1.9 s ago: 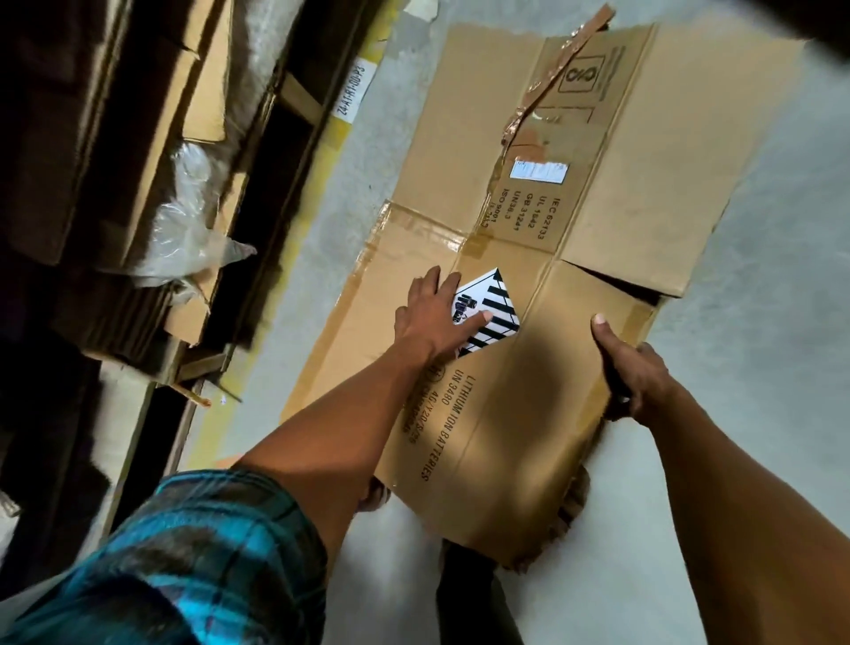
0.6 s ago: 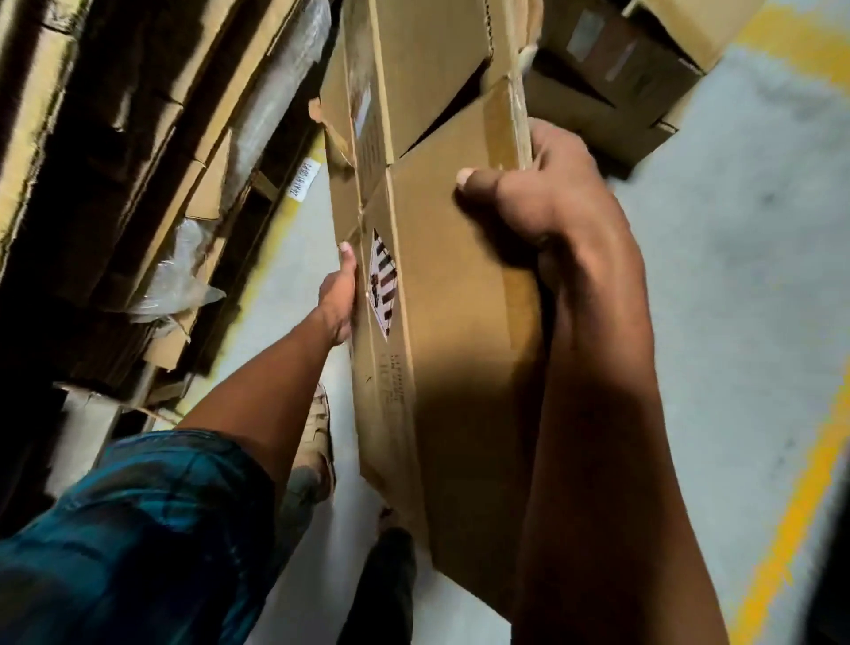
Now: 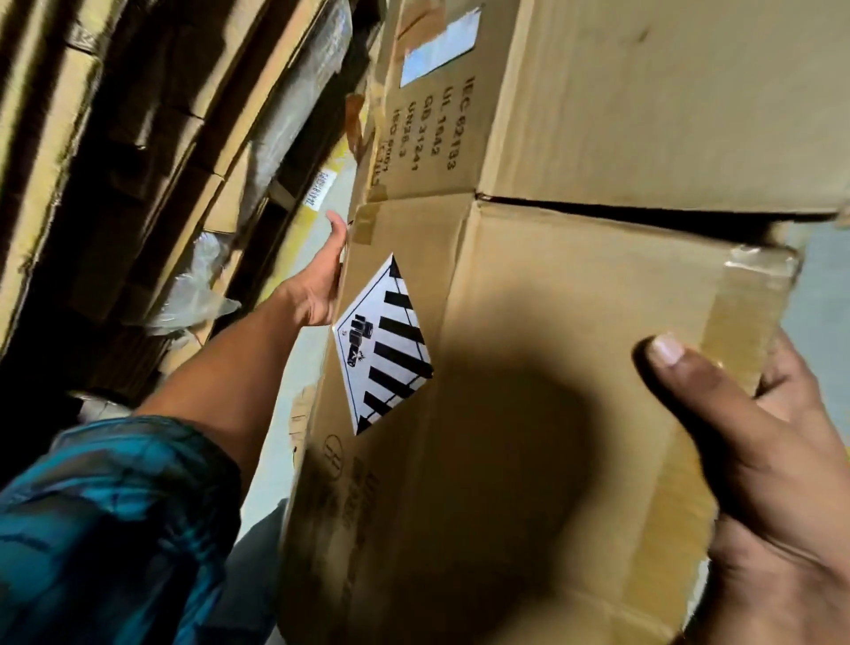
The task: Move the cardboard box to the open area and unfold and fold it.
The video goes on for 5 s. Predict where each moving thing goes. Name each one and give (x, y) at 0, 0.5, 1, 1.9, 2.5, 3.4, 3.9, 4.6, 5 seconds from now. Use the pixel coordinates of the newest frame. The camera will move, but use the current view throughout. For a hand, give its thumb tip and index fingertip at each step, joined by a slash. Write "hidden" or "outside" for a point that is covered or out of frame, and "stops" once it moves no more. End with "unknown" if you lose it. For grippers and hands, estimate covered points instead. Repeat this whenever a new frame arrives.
flattened cardboard box with hazard label: (518, 306) (454, 295) (393, 319) (370, 53) hidden hidden outside outside outside
left hand: (343, 215)/(398, 267) (285, 219)/(337, 274) (227, 239)/(262, 274) unknown
right hand: (653, 359)/(652, 307) (577, 330)/(573, 282) (543, 317)/(547, 295) unknown

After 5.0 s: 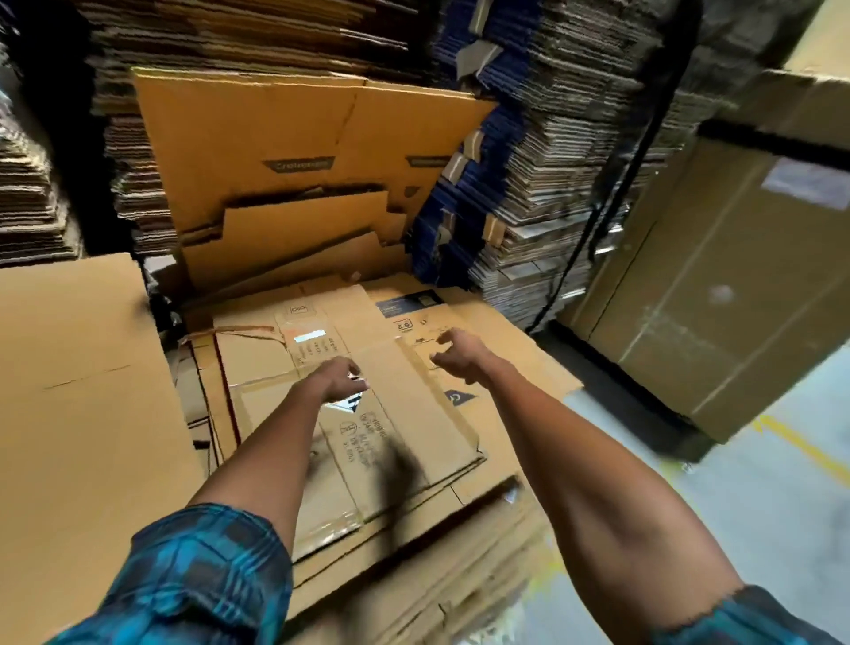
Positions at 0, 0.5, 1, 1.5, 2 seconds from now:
left hand: (368, 386)/(357, 375) (542, 453)/(527, 435) outside outside outside
right hand: (430, 356)/(441, 341) (596, 479)/(605, 470) outside outside outside

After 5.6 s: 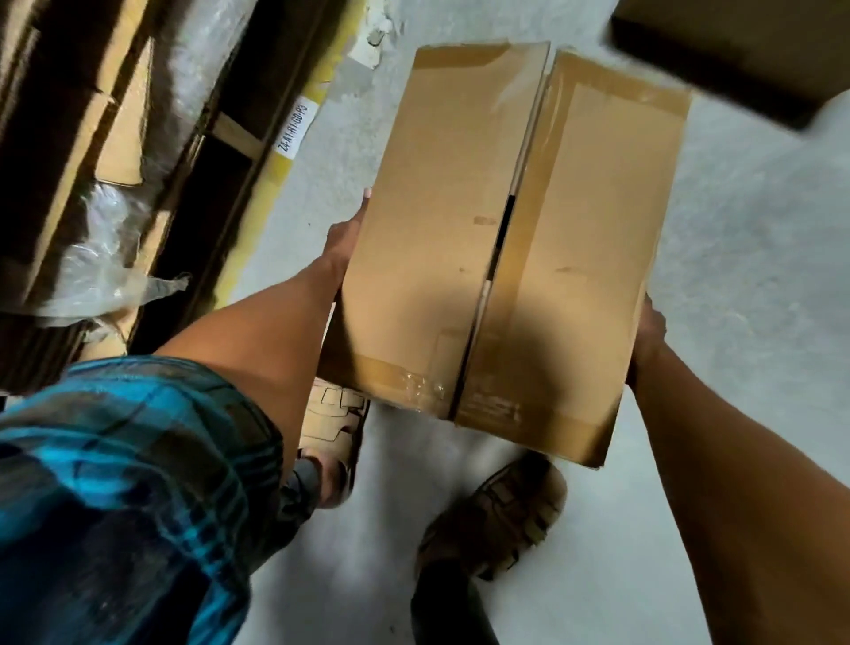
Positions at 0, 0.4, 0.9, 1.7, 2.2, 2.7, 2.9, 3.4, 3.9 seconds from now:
plain brown taped cardboard box: (502, 246) (505, 251) (513, 246) (564, 270) (558, 257) (554, 257) (517, 255) (514, 265) (511, 259)
left hand: (376, 195)/(377, 236) (409, 185)/(381, 204) (480, 315)/(465, 210) (496, 334)/(466, 212) (489, 332)/(466, 212) (458, 265)/(449, 210) (331, 247)/(312, 180) (385, 262)/(362, 244) (392, 257)/(367, 239)
right hand: (616, 280)/(600, 300) (658, 238)/(645, 265) (483, 307)/(489, 280) (598, 297)/(672, 259) (616, 323)/(661, 266) (493, 363)/(504, 303) (517, 366)/(510, 314) (522, 359)/(509, 317) (437, 331)/(495, 379)

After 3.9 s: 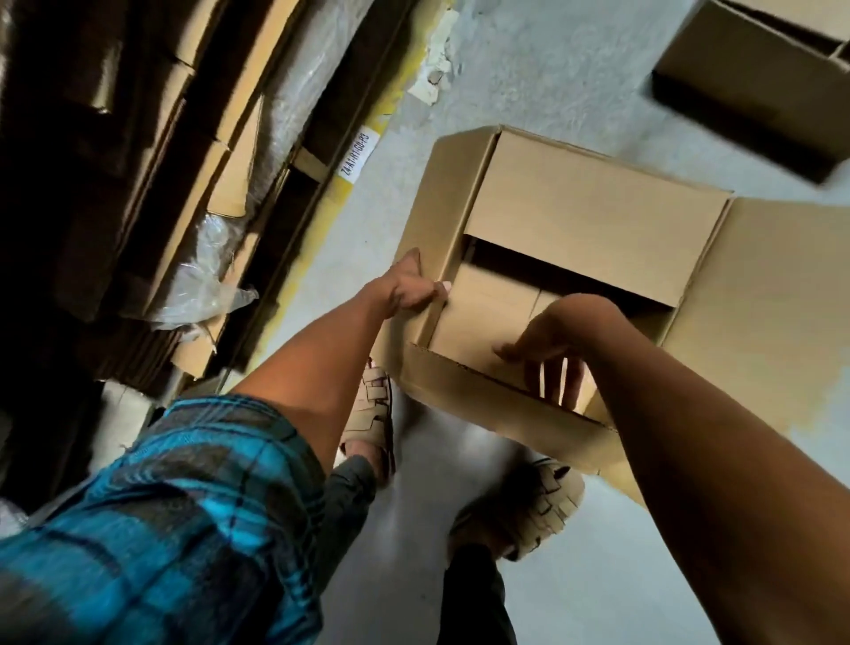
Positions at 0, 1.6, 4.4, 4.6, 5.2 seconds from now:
plain brown taped cardboard box: (558, 299) (573, 281) (625, 277) (602, 266) (586, 234)
left hand: (451, 286)/(427, 266) (453, 246)/(433, 215) (600, 280)/(543, 222) (575, 269)/(524, 220) (482, 281)/(502, 265)
right hand: (495, 357)/(540, 398) (551, 201)/(598, 100) (751, 454)/(702, 442) (741, 448)/(721, 455) (545, 290)/(511, 238)

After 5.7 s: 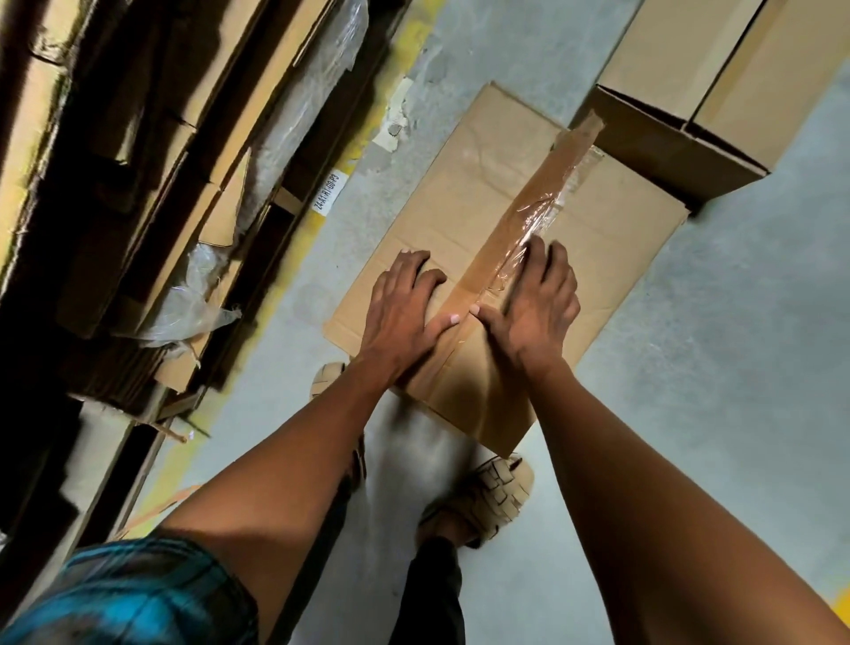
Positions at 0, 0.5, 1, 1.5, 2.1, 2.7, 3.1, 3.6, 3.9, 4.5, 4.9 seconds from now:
plain brown taped cardboard box: (502, 259) (507, 265) (516, 263) (513, 260) (512, 268) (504, 277) (490, 281) (493, 274) (504, 272) (506, 274) (510, 278)
left hand: (457, 310)/(439, 281) (530, 245)/(508, 213) (548, 186)/(554, 180) (551, 191)/(552, 191) (541, 193)/(551, 185) (512, 169)/(515, 166) (438, 82)/(490, 167) (477, 189)/(474, 187) (516, 196)/(520, 195) (482, 155)/(472, 166) (453, 198)/(429, 180)
right hand: (477, 305)/(534, 241) (507, 296)/(542, 251) (551, 233)/(569, 193) (550, 212)/(558, 207) (536, 212)/(544, 213) (500, 237)/(498, 243) (476, 163)/(477, 164) (544, 223)/(559, 180) (525, 277)/(515, 232) (530, 278)/(503, 250) (508, 258)/(493, 246)

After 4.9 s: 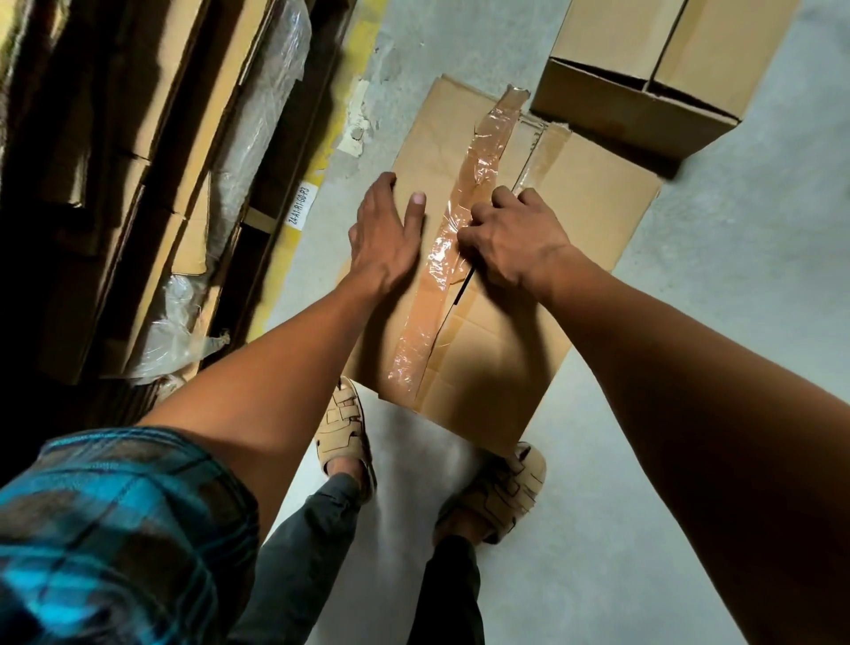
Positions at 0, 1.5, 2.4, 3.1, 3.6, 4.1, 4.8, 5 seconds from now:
plain brown taped cardboard box: (485, 266) (502, 276) (503, 276) (475, 273) (488, 279) (476, 323) (474, 322) (478, 309)
left hand: (414, 193)/(390, 178) (473, 226)/(388, 178) unknown
right hand: (477, 246)/(462, 236) (560, 333)/(557, 318) (568, 327)/(568, 305) (569, 336)/(573, 309) (531, 330)/(538, 314) (425, 471)/(421, 468) (413, 327)/(468, 294) (493, 254)/(545, 218)

